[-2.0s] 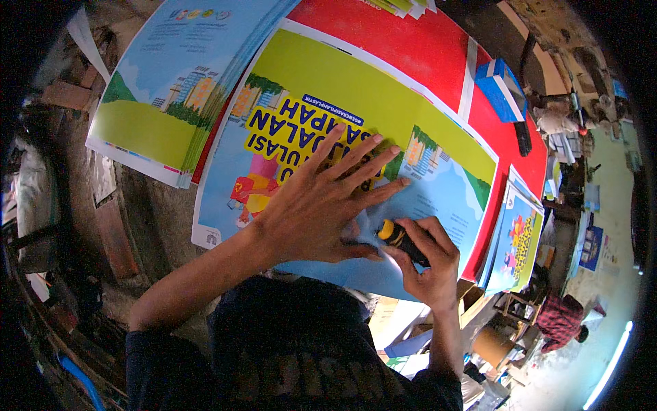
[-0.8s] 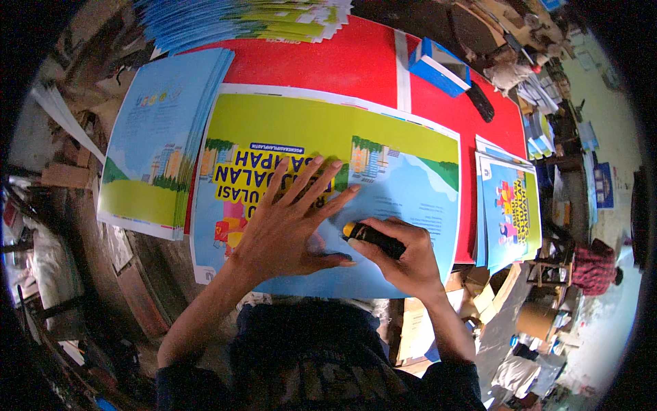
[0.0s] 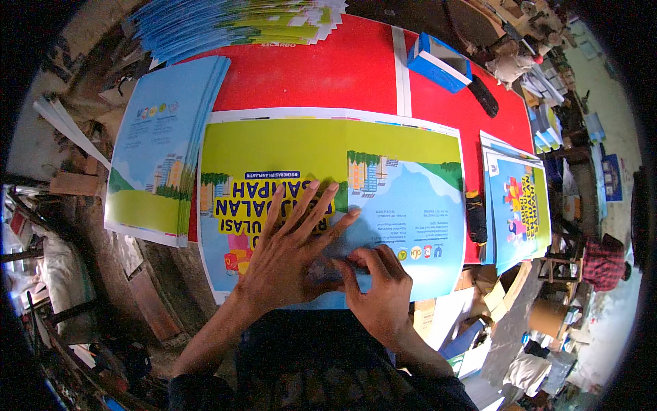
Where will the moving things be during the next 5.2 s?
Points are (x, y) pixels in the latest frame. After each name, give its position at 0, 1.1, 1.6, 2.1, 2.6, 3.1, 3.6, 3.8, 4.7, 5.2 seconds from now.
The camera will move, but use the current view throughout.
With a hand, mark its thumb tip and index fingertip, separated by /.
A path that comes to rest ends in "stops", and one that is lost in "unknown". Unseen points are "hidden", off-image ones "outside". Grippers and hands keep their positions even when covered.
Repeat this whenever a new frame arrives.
blue and green illustrated booklet: (337, 206) (337, 206) (337, 206) (301, 187) (564, 173) (512, 210) (526, 205) stops
blue and green illustrated booklet: (161, 149) (161, 149) (161, 149) (161, 149) (161, 149) (154, 139) (172, 175) (223, 180) (339, 200) (314, 207)
left hand: (343, 286)/(353, 212) (361, 266)/(356, 186) (352, 352)/(360, 334) (304, 285)/(302, 257) (448, 250)/(452, 194) (128, 151)/(119, 135) (120, 193)/(109, 173) (181, 232)/(175, 214) (321, 272)/(312, 205) (169, 207)/(160, 189)
right hand: (347, 262)/(356, 258) (366, 244)/(372, 223) (457, 54)/(465, 51) (453, 114)/(444, 124) (594, 249)/(595, 233) (519, 235)/(531, 248) (459, 209)/(477, 193) (327, 247)/(335, 217) (351, 307)/(378, 240) (452, 236)/(457, 223)

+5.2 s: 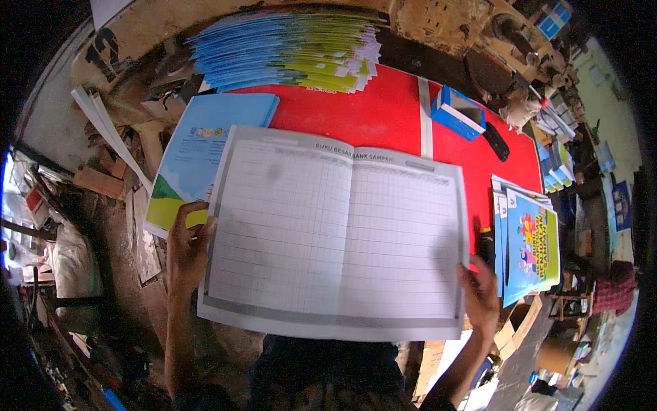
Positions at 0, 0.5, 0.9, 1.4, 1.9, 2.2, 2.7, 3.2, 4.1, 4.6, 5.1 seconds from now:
black and yellow utility knife: (487, 249) (483, 245) (417, 226) (391, 214) (394, 210) (393, 210) (391, 208) (395, 205) (393, 216) (389, 219) (389, 234)
blue and green illustrated booklet: (341, 238) (341, 238) (352, 248) (346, 239) stops
left hand: (212, 221)/(203, 204) (351, 225)/(336, 169) (382, 250)/(347, 184) (378, 255)/(342, 190) (381, 256)/(339, 190) (385, 259)/(343, 189) unknown
right hand: (461, 268)/(466, 257) (475, 242)/(489, 234) (408, 234)/(412, 207) (384, 229)/(379, 202) (398, 226)/(381, 203) (387, 224)/(383, 197) (387, 226)/(379, 198) (382, 215)/(383, 194) (386, 229)/(379, 204) (382, 233)/(374, 207) (391, 248)/(373, 232)

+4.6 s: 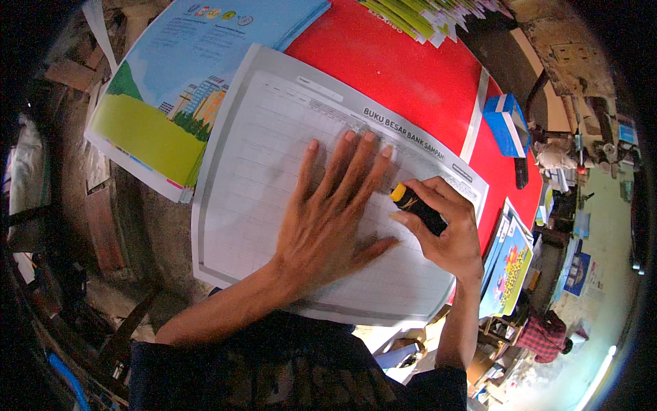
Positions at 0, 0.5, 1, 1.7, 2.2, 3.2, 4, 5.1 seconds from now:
black and yellow utility knife: (419, 209) (408, 223) (424, 261) (407, 249) (409, 250) (411, 250) (404, 251) (496, 270)
blue and green illustrated booklet: (344, 200) (344, 200) (352, 195) (354, 187) stops
left hand: (389, 243)/(376, 148) (387, 246)/(380, 150) (357, 224)/(377, 171) (372, 270)/(385, 187) (368, 274)/(384, 190) (371, 270)/(386, 186) (370, 271)/(385, 188) (355, 326)/(384, 259)
right hand: (398, 218)/(403, 185) (397, 234)/(391, 214) (402, 263)/(420, 235) (397, 261)/(400, 234) (392, 253)/(404, 227) (395, 260)/(401, 233) (394, 260)/(394, 233) (482, 262)/(501, 254)

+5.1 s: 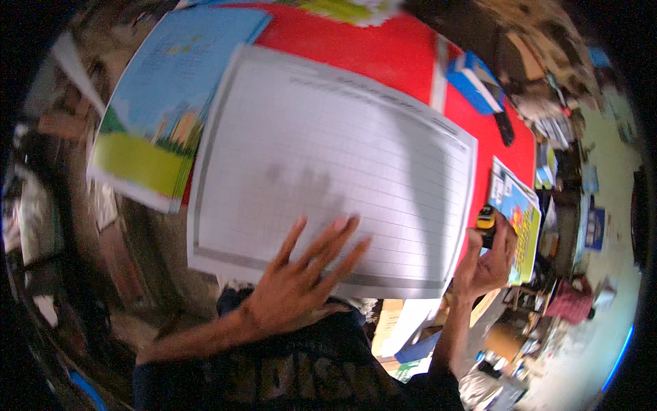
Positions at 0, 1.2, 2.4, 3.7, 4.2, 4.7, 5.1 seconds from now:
black and yellow utility knife: (487, 226) (471, 243) (395, 194) (433, 174) (429, 175) (421, 170) (433, 171)
blue and green illustrated booklet: (339, 180) (334, 197) stops
left hand: (351, 309)/(360, 236) (361, 166)/(371, 113) (355, 226)/(370, 154) (348, 189)/(381, 157) (348, 189)/(371, 165) (340, 178)/(338, 161) (319, 153)/(330, 136)
right hand: (469, 222)/(489, 209) (463, 239)/(486, 215) (371, 206)/(378, 180) (431, 166)/(433, 157) (427, 167)/(431, 158) (422, 165)/(425, 156) (394, 184)/(430, 151)

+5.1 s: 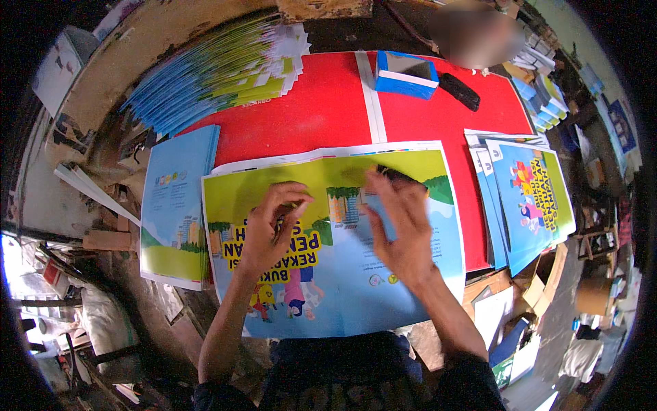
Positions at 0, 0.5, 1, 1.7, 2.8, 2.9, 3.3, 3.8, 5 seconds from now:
black and yellow utility knife: (402, 181) (408, 181) (408, 181) (408, 181) (408, 181) (408, 181) (441, 170) (377, 238) (365, 245)
blue and green illustrated booklet: (333, 238) (333, 238) (333, 238) (333, 238) (333, 238) (344, 240) (340, 211) (335, 198) (338, 213)
left hand: (301, 210)/(303, 193) (300, 224)/(310, 188) (304, 223)/(313, 180) (320, 223)/(308, 167) (343, 343)/(358, 319) (335, 331)/(349, 304) (337, 318)/(346, 272) (352, 254)/(349, 200) (363, 272)/(349, 203)
right hand: (368, 211)/(371, 170) (334, 227)/(338, 178) (348, 218)/(317, 201) (358, 228)/(357, 196) (419, 69)/(432, 57) (399, 140)/(411, 113) (429, 157)/(427, 151) (376, 250)/(369, 223) (382, 253)/(363, 245)

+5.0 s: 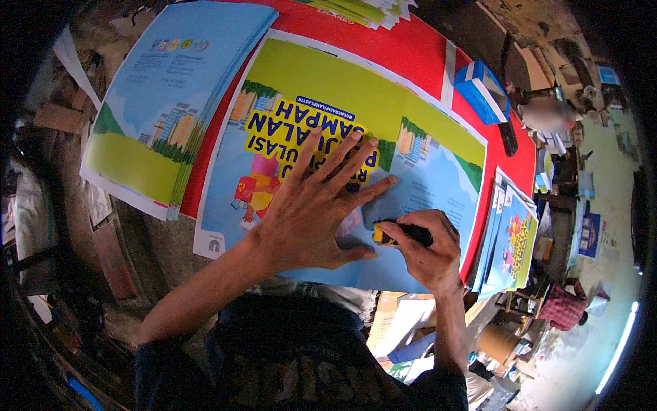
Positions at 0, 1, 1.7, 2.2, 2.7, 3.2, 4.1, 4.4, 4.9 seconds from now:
black and yellow utility knife: (402, 234) (491, 151) (493, 144) (493, 144) (493, 144) (482, 196) (409, 234) (401, 234) (408, 230)
left hand: (371, 255)/(392, 179) (362, 258)/(384, 182) (347, 242)/(385, 181) (362, 251)/(383, 181) (367, 255)/(381, 179) (362, 204)/(382, 161) (373, 218)/(394, 167) (369, 218)/(395, 170) (373, 214)/(394, 168)
right hand: (392, 240)/(384, 227) (471, 143)/(477, 133) (376, 226)/(379, 227) (378, 226)/(382, 228) (461, 174)/(485, 163) (455, 198)/(467, 179) (404, 249)/(405, 220) (392, 249)/(397, 219) (394, 242)/(404, 213)

